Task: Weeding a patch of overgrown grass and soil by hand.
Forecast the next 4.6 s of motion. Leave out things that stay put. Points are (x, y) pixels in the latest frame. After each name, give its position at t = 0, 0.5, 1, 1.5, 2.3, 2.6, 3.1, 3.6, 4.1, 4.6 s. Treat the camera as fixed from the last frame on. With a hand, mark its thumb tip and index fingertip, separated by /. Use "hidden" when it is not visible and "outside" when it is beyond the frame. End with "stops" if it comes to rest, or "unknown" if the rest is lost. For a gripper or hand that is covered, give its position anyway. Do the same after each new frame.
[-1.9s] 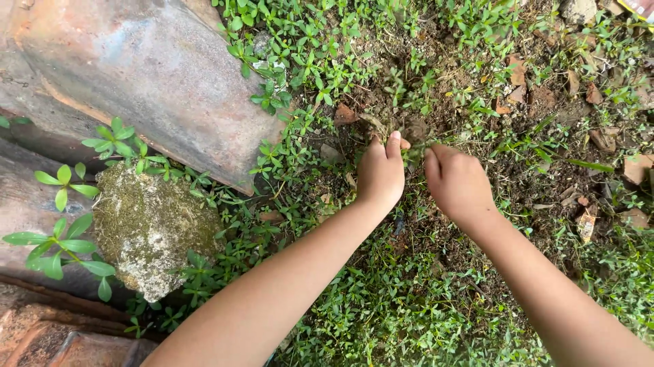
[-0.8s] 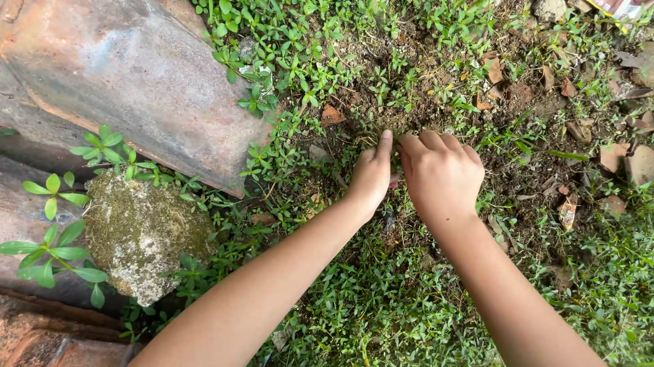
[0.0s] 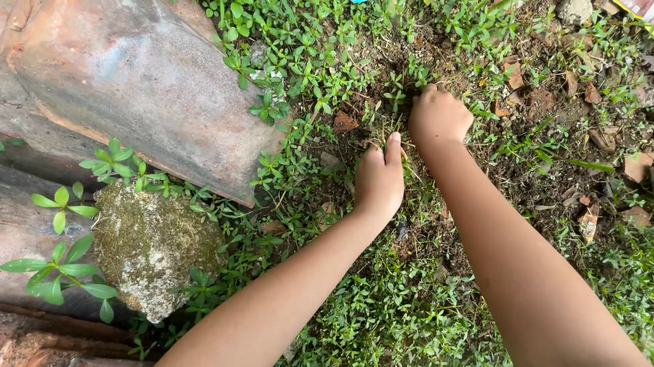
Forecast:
bunch of weeds with stringy roots: (382, 137) (384, 144) (366, 130) (367, 137) (368, 136) (363, 137) (366, 128) (365, 129) (362, 127) (344, 126)
left hand: (396, 136)/(398, 162) (394, 148)/(390, 171) (378, 135)/(387, 154) (383, 139)/(389, 160) (382, 139)/(390, 160) (377, 144)/(385, 167) (379, 132)/(387, 154) (379, 133)/(385, 157) (377, 133)/(384, 155) (361, 132)/(367, 158)
right hand: (412, 98)/(433, 103) (413, 164)/(418, 171) (392, 95)/(417, 51) (399, 87)/(406, 84) (430, 70)/(429, 67) (411, 61)/(428, 65) (458, 100)/(466, 109) (405, 103)/(402, 74) (407, 124)/(410, 119) (400, 146)/(403, 145)

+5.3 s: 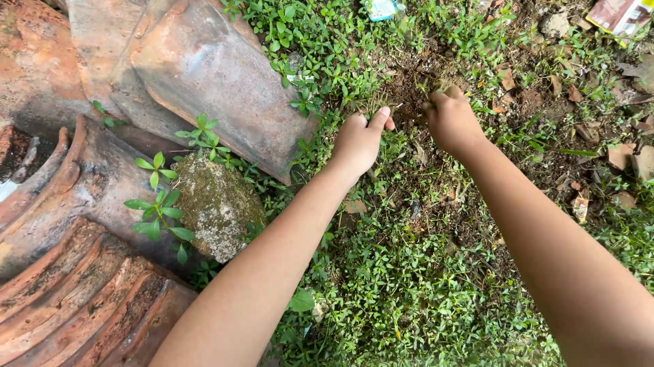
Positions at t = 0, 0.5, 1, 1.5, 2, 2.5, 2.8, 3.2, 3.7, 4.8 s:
bunch of weeds with stringy roots: (370, 108) (361, 112) (374, 87) (559, 109) outside outside outside outside stops
left hand: (386, 111)/(386, 135) (372, 114)/(372, 135) (395, 96)/(393, 121) (569, 163)/(545, 150) outside outside outside outside outside outside/(648, 248)
right hand: (428, 107)/(432, 108) (403, 112)/(410, 111) (413, 128)/(421, 136) (622, 146)/(603, 150) outside outside outside outside outside outside

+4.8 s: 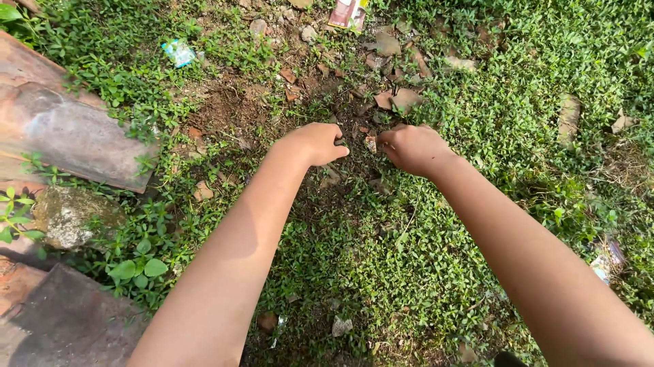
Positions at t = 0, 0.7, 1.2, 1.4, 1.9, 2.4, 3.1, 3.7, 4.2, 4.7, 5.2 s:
small bunch of green weed sprigs: hidden hidden hidden hidden hidden hidden hidden (280, 134) (304, 141) (291, 127) (292, 121)
left hand: (345, 154)/(338, 137) (340, 158)/(331, 148) (315, 183)/(322, 168) (284, 198)/(294, 189) (238, 143)/(237, 119) (219, 163)/(223, 142) (279, 164)/(279, 157) (272, 152)/(262, 135) (296, 149)/(292, 150) (285, 128)/(285, 132) (288, 140)/(288, 136)
right hand: (389, 149)/(384, 145) (370, 153)/(366, 146) (353, 161)/(350, 154) (339, 157)/(335, 153) (262, 129)/(261, 117) (260, 131)/(263, 121) (296, 168)/(286, 157) (280, 140)/(286, 138) (305, 146)/(309, 143) (312, 130)/(309, 121) (329, 112)/(329, 111)

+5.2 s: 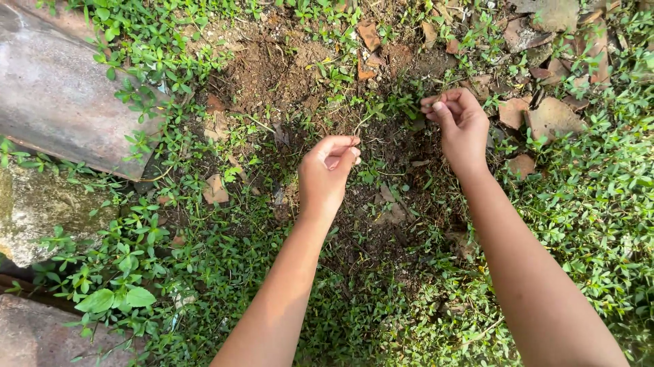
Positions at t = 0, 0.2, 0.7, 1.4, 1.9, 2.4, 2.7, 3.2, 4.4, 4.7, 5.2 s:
small bunch of green weed sprigs: (368, 117) (379, 125) (377, 125) (388, 141) (389, 135) (384, 132) (373, 119) (362, 111) (343, 91) (347, 75) (348, 64)
left hand: (354, 150)/(356, 141) (361, 150)/(364, 143) (363, 148)/(364, 140) (374, 159)/(373, 155) (373, 157)/(376, 148) (373, 156)/(376, 149) (365, 145)/(368, 139) (359, 141)/(353, 130) (345, 112)/(345, 110) (356, 96)/(360, 93) (358, 88)/(360, 89)
right hand: (434, 103)/(434, 102) (437, 102)/(436, 102) (373, 151)/(371, 150) (390, 153)/(390, 149) (438, 118)/(444, 121) (436, 108)/(440, 110) (449, 88)/(455, 88) (367, 139)/(368, 130) (402, 102)/(406, 93) (394, 102)/(398, 93) (408, 92)/(417, 93)

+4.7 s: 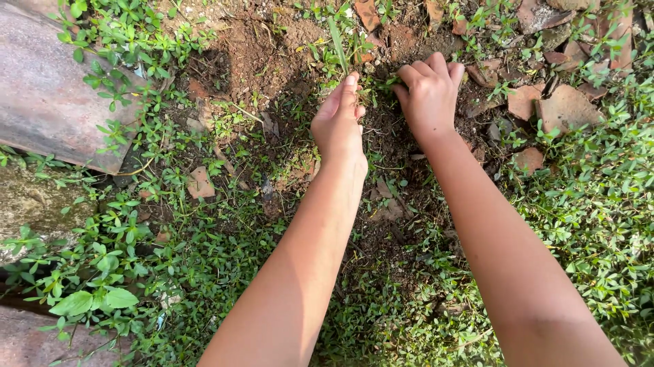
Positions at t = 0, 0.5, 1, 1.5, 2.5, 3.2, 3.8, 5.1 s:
small bunch of green weed sprigs: (342, 56) (343, 43) (401, 44) (419, 30) (345, 57) (355, 59) (390, 88) (343, 73)
left hand: (352, 80)/(357, 77) (354, 72)/(356, 72) (390, 70)/(385, 64) (406, 85)/(398, 61) (349, 90)/(342, 88) (363, 84)/(361, 76) (393, 110)/(395, 104) (355, 95)/(350, 95)
right hand: (394, 87)/(398, 77) (409, 76)/(419, 77) (396, 81)/(406, 71) (423, 46)/(403, 64) (423, 84)/(424, 87) (385, 69)/(384, 73) (399, 100)/(396, 67) (406, 65)/(413, 64)

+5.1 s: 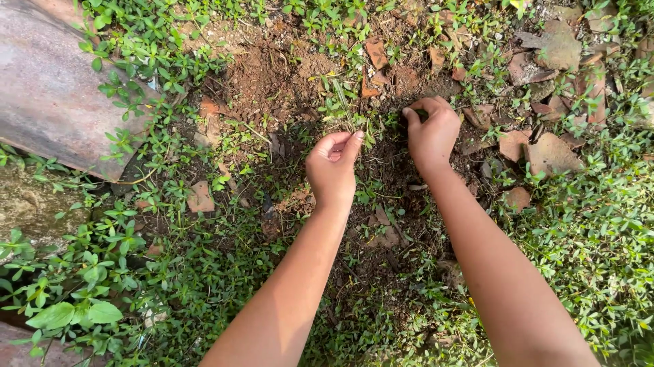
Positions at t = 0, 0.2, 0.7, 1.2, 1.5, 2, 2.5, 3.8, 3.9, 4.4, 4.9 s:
small bunch of green weed sprigs: (349, 114) (346, 114) (361, 112) (354, 138) (329, 164) (332, 191) (348, 163) (316, 165) (316, 175) (325, 169) (343, 180)
left hand: (359, 135)/(354, 134) (356, 132)/(351, 133) (366, 127)/(370, 123) (364, 154)/(364, 156) (336, 183)/(337, 181) (340, 213)/(344, 207) (353, 183)/(355, 176) (318, 180)/(325, 176) (315, 190)/(323, 187) (328, 183)/(334, 181) (344, 192)/(351, 191)
right hand: (406, 111)/(413, 111) (408, 110)/(415, 110) (381, 110)/(382, 103) (368, 179)/(366, 154) (369, 202)/(387, 167) (381, 169)/(384, 161) (387, 159)/(390, 161) (383, 178)/(389, 165) (380, 177)/(392, 164) (386, 169)/(395, 164) (379, 169)/(387, 167)

